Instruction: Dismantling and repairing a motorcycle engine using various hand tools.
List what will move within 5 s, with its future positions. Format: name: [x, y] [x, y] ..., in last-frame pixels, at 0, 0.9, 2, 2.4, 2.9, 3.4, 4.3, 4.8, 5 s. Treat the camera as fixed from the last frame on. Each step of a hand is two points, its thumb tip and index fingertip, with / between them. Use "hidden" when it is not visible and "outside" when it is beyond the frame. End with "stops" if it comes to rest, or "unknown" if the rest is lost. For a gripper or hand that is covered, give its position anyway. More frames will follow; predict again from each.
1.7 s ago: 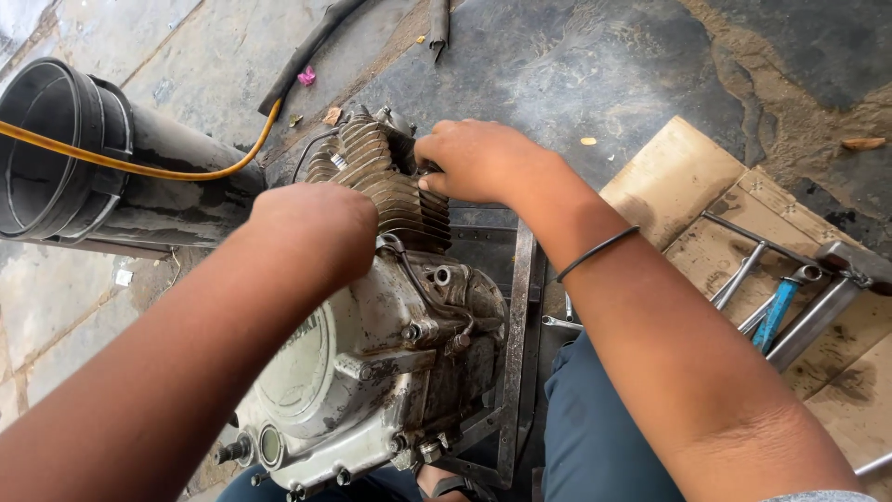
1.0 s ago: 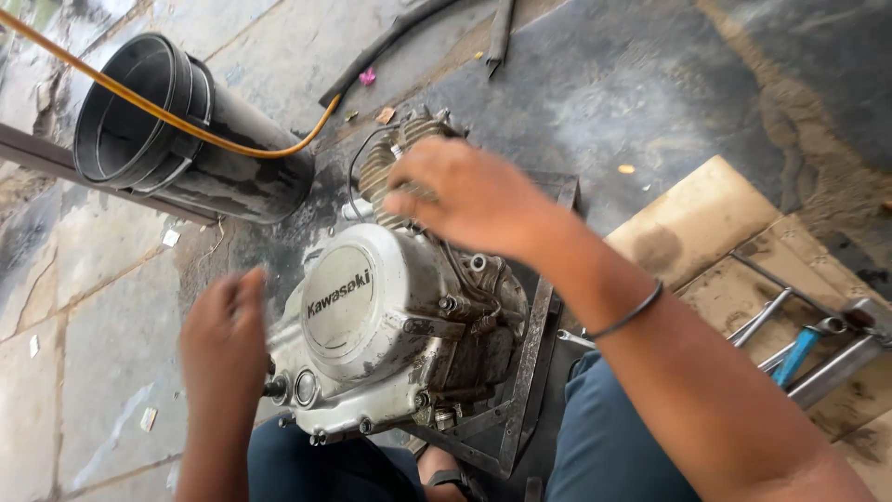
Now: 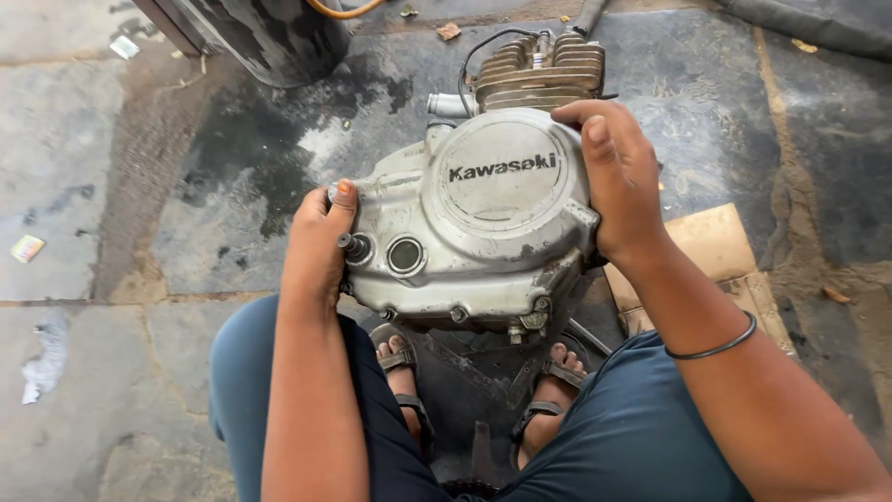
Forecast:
left hand: [347, 181]/[360, 197] [298, 173]/[295, 169] [340, 286]/[338, 280] [347, 278]/[327, 285] [351, 284]/[335, 284] [333, 292]/[346, 276] [326, 288]/[316, 294] [359, 295]/[353, 275] [367, 276]/[369, 273]
right hand: [595, 125]/[562, 120] [526, 310]/[564, 304] [540, 320]/[557, 274] [535, 314]/[556, 275] [534, 317]/[550, 278] [536, 320]/[562, 290] [509, 313]/[545, 292] [519, 301]/[551, 282] [519, 316]/[539, 276]

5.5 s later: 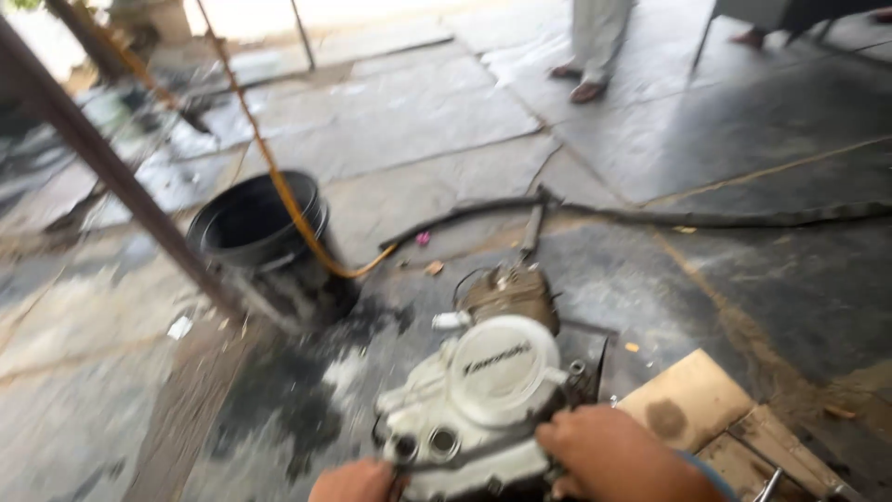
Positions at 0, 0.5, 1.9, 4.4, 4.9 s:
left hand: [402, 484]/[379, 484] [395, 496]/[386, 485] [358, 498]/[359, 490] unknown
right hand: [567, 482]/[557, 442] [557, 483]/[561, 446] [543, 489]/[565, 448] outside outside

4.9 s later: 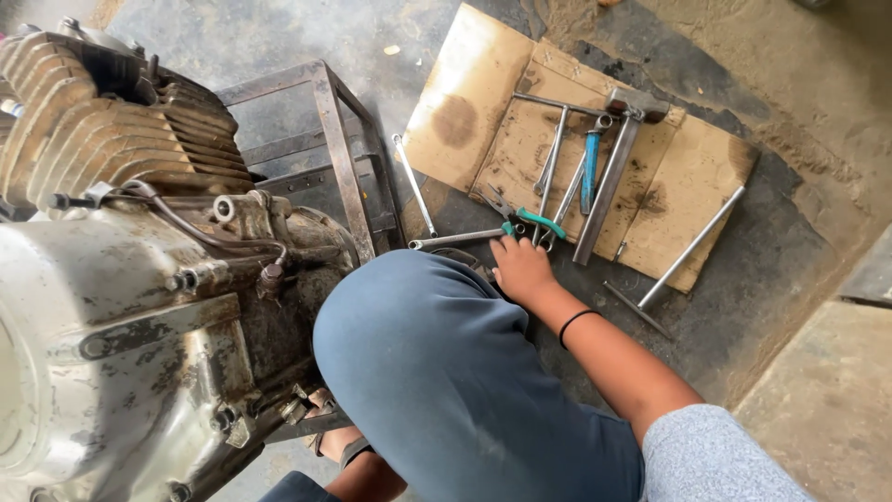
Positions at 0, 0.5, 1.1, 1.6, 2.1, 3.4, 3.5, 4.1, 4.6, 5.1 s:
silver ring spanner: [461, 237] [439, 234] [426, 176] [410, 100] [338, 345] outside outside outside outside outside
right hand: [494, 271]/[494, 242] [421, 224]/[422, 206] [383, 199]/[389, 191] [388, 141]/[381, 134] [178, 480]/[151, 404] outside/[243, 496] [281, 499]/[286, 465] outside outside outside/[410, 482]

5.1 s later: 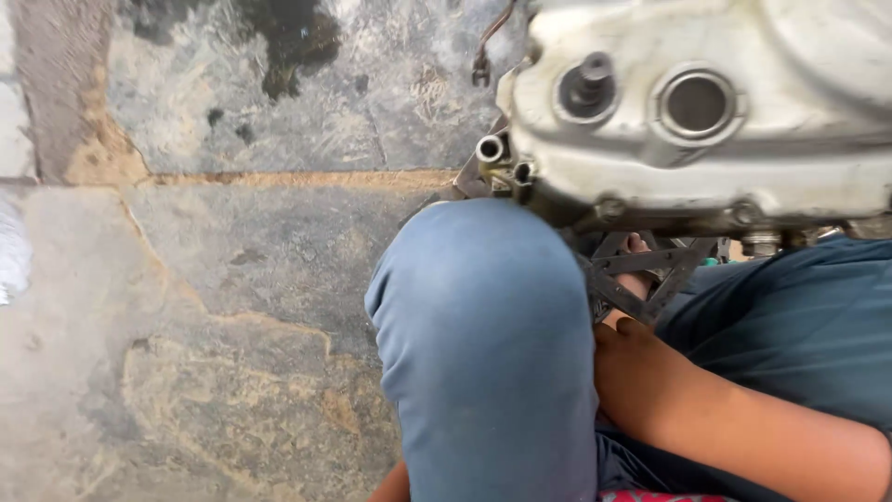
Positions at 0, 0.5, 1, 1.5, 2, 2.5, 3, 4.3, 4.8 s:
silver ring spanner: [373, 448] outside [846, 299] [583, 285] [586, 329] [571, 352] [553, 348] outside [609, 199]
left hand: [482, 487]/[475, 484] outside outside [576, 193]/[544, 146] [636, 226]/[626, 214] [647, 187]/[610, 175] [606, 173]/[571, 180] [588, 167]/[552, 156] [580, 188]/[582, 146]
right hand: [598, 395]/[589, 377] [837, 494]/[848, 388] outside [623, 392]/[598, 360] [648, 371]/[606, 364] [605, 402]/[579, 344] [600, 388]/[550, 327] outside [613, 216]/[621, 147]

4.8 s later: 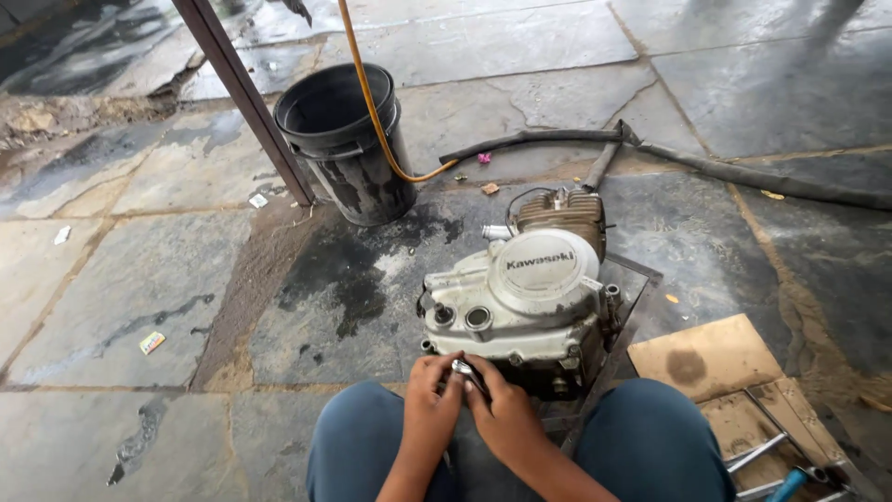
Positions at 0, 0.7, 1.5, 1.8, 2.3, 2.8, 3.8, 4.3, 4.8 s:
silver ring spanner: [471, 376] [460, 385] [449, 394] [456, 390] [452, 401] [452, 394] [453, 410] [449, 391] [445, 394]
left hand: [456, 371]/[459, 352] [445, 374]/[433, 344] [442, 383]/[425, 340] [431, 380]/[423, 346] [432, 390]/[426, 349] [433, 381]/[422, 336] [423, 384]/[419, 341] [408, 392]/[410, 358] [425, 389]/[422, 343]
right hand: [468, 383]/[471, 353] [456, 404]/[467, 353] [460, 407]/[473, 360] [461, 411]/[470, 359] [450, 413]/[471, 361] [453, 405]/[470, 359] [454, 421]/[473, 368] [459, 409]/[465, 349] [451, 410]/[463, 356]

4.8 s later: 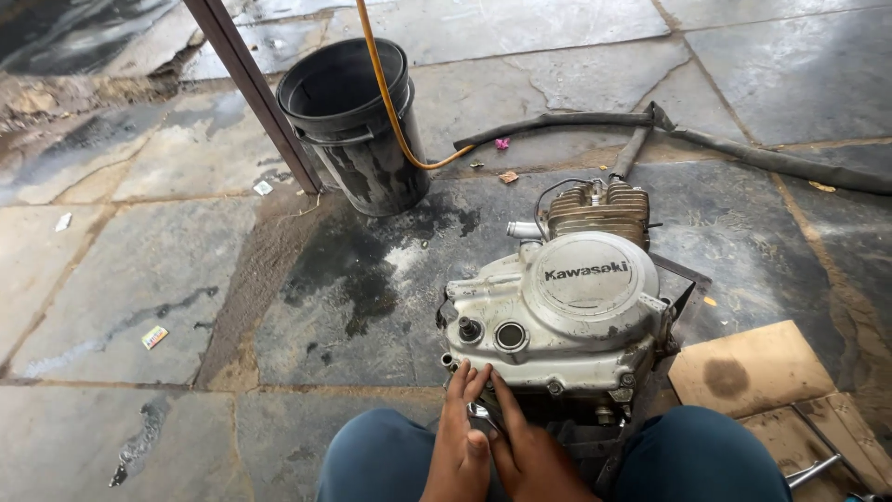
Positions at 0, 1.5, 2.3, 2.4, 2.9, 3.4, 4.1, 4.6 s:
silver ring spanner: [484, 418] [502, 421] [513, 431] [512, 433] [499, 417] [489, 433] [515, 407] [504, 412]
left hand: [471, 428]/[457, 363] [473, 421]/[468, 368] [453, 439]/[456, 384] [452, 437]/[455, 385] [479, 425]/[456, 379] [488, 449]/[468, 375] [464, 425]/[448, 369] [497, 434]/[466, 376]
right hand: [492, 438]/[502, 374] [504, 441]/[510, 379] [499, 454]/[502, 391] [499, 457]/[502, 394] [495, 443]/[496, 385] [490, 448]/[500, 389] [504, 428]/[502, 380] [507, 438]/[500, 385]

